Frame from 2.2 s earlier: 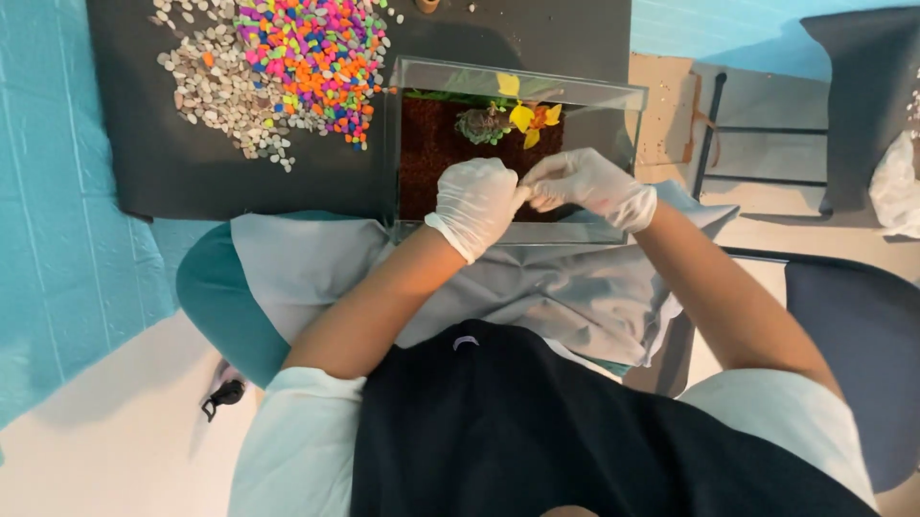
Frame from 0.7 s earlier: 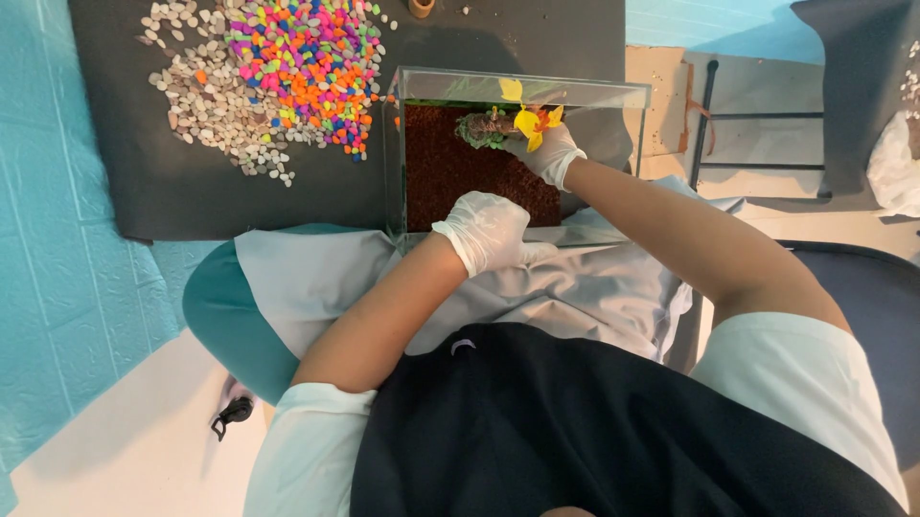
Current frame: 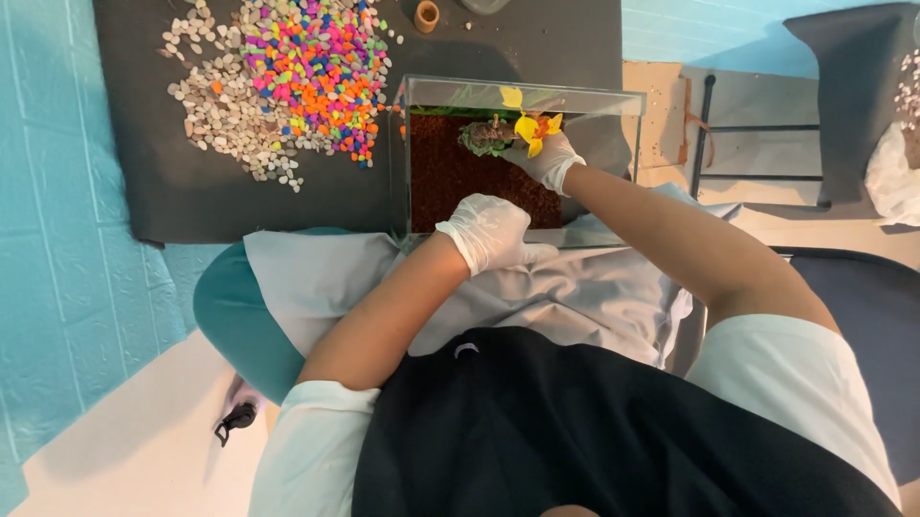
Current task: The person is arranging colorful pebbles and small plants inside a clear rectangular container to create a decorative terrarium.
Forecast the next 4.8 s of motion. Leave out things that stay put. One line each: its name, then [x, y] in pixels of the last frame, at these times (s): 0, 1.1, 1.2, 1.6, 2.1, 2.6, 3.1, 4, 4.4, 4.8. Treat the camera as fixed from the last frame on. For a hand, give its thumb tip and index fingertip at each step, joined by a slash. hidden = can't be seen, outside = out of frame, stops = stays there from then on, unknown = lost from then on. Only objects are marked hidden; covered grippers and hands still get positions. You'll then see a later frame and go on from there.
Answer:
left hand: [552, 258]/[508, 243] [335, 57]/[343, 56] [327, 63]/[335, 61] [336, 74]/[337, 61] [321, 70]/[323, 69] [324, 68]/[302, 56] [330, 55]/[332, 54] [419, 102]/[411, 52] [420, 112]/[417, 61] [417, 111]/[416, 60]
right hand: [504, 150]/[517, 138] [530, 189]/[526, 186] [534, 193]/[529, 191] [534, 193]/[532, 195] [662, 167]/[696, 136] [714, 161]/[730, 129] [538, 162]/[527, 154] [556, 173]/[564, 185] [517, 151]/[514, 150] [541, 110]/[521, 113]

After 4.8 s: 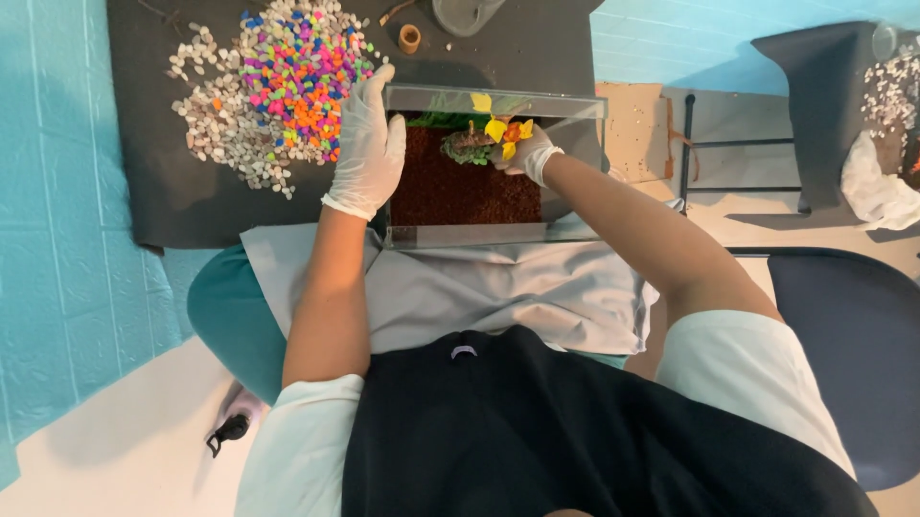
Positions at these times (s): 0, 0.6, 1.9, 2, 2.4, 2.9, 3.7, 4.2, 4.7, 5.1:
right hand: [521, 125]/[503, 129] [521, 123]/[497, 136] [491, 155]/[496, 158] [492, 156]/[497, 158] [491, 158]/[500, 159] [497, 162]/[502, 162] [487, 165]/[501, 163] stops

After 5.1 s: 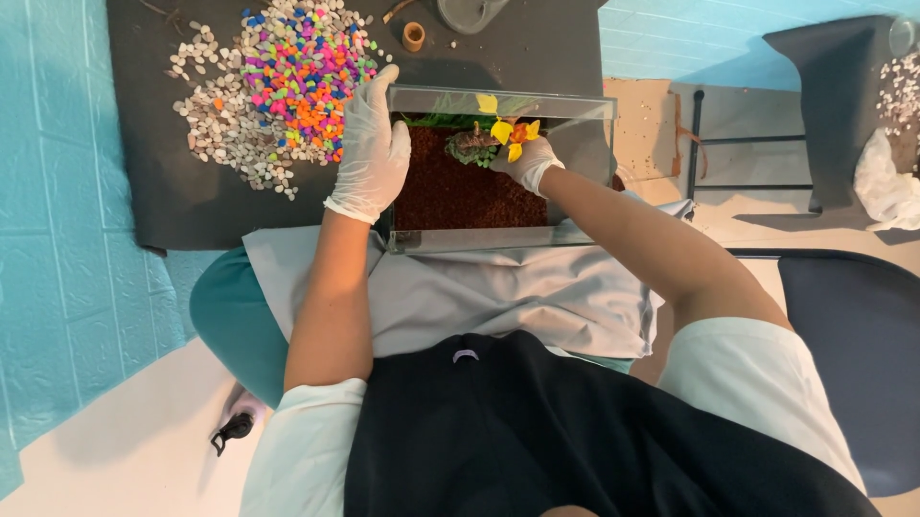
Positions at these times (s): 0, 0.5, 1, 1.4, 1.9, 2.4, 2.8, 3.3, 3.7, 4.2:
right hand: [491, 165]/[506, 163] [486, 165]/[502, 167] [480, 167]/[500, 166] [485, 164]/[500, 162] [485, 157]/[501, 143] [484, 152]/[498, 141] [481, 155]/[498, 143] [482, 152]/[496, 140] [481, 152]/[496, 139] [493, 165]/[505, 154]

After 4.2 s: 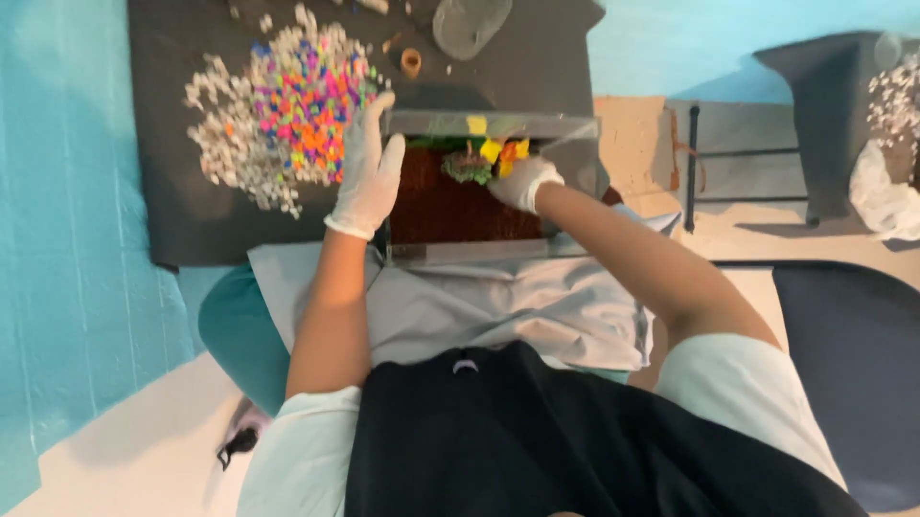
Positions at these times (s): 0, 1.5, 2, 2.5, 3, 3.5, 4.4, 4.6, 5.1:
left hand: [397, 136]/[393, 95] [241, 98]/[246, 86] [287, 112]/[286, 109] [521, 191]/[521, 192] [520, 195]/[515, 188] [516, 196]/[512, 194] [470, 169]/[485, 170] stops
right hand: [489, 179]/[502, 169] [483, 204]/[488, 197] [496, 197]/[498, 194] [524, 185]/[519, 184] [519, 193]/[515, 183] [512, 194]/[512, 189] [486, 186]/[498, 187] [467, 175]/[482, 169] [470, 162]/[473, 141]

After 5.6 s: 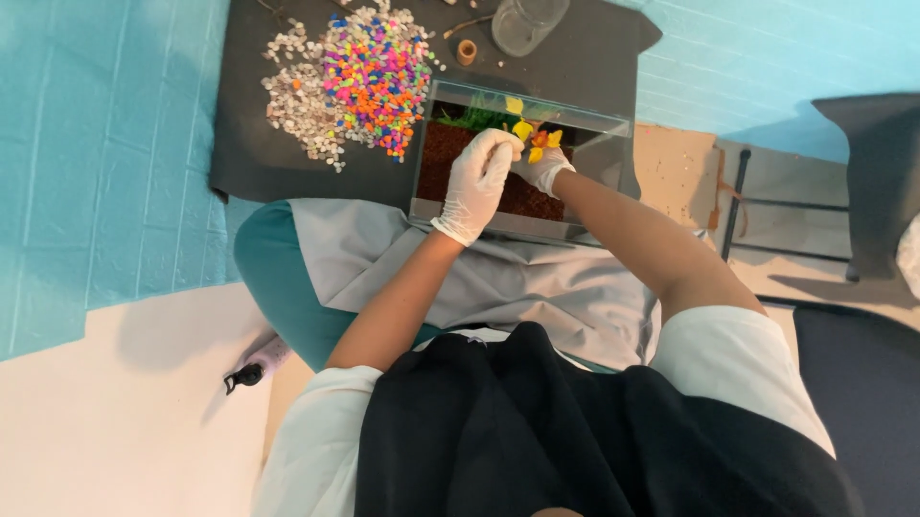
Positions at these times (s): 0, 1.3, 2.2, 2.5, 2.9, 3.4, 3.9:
small green pebble: hidden hidden hidden [393, 88] [519, 152] [532, 198] hidden
left hand: [507, 142]/[520, 145] [346, 109]/[362, 85] [381, 122]/[381, 128] [396, 98]/[394, 92] [518, 155]/[516, 143] [491, 151]/[487, 141] [488, 145]/[485, 148]
right hand: [512, 164]/[521, 148] [542, 163]/[546, 170] [541, 167]/[549, 169] [541, 171]/[546, 171] [530, 159]/[522, 143] [540, 192]/[540, 191] [551, 145]/[540, 147]

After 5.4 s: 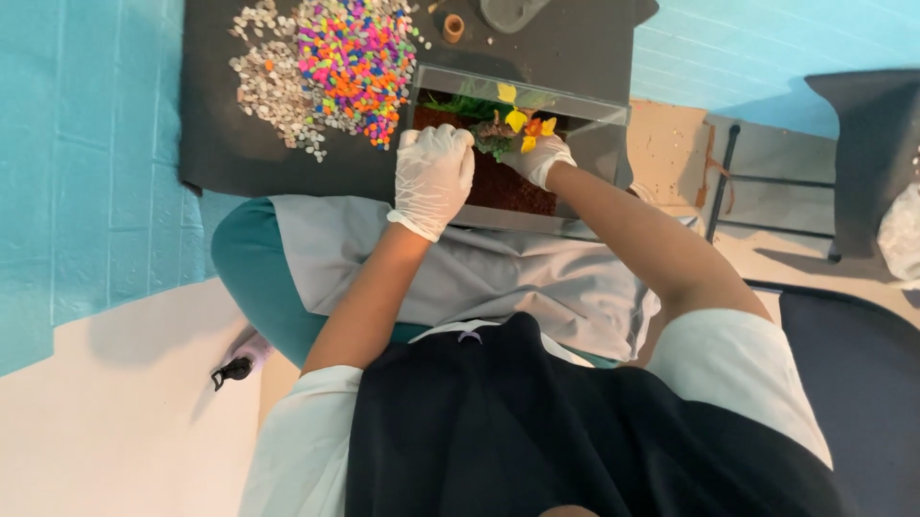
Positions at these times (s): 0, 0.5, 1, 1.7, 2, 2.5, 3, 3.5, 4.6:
small yellow-green pebble: hidden hidden hidden hidden [387, 38] [535, 152] hidden hidden hidden
left hand: [464, 143]/[466, 149] [377, 51]/[391, 46] [396, 34]/[384, 24] [381, 32]/[365, 34] [378, 34]/[387, 42] [532, 154]/[524, 149] [477, 150]/[468, 146] [473, 142]/[466, 145] [477, 140]/[473, 139]
right hand: [502, 159]/[519, 149] [519, 168]/[523, 167] [521, 156]/[524, 162] [526, 153]/[532, 160] [547, 145]/[544, 149] [535, 155]/[529, 145] [535, 148]/[541, 142] [528, 145]/[536, 147] [520, 121]/[539, 114]

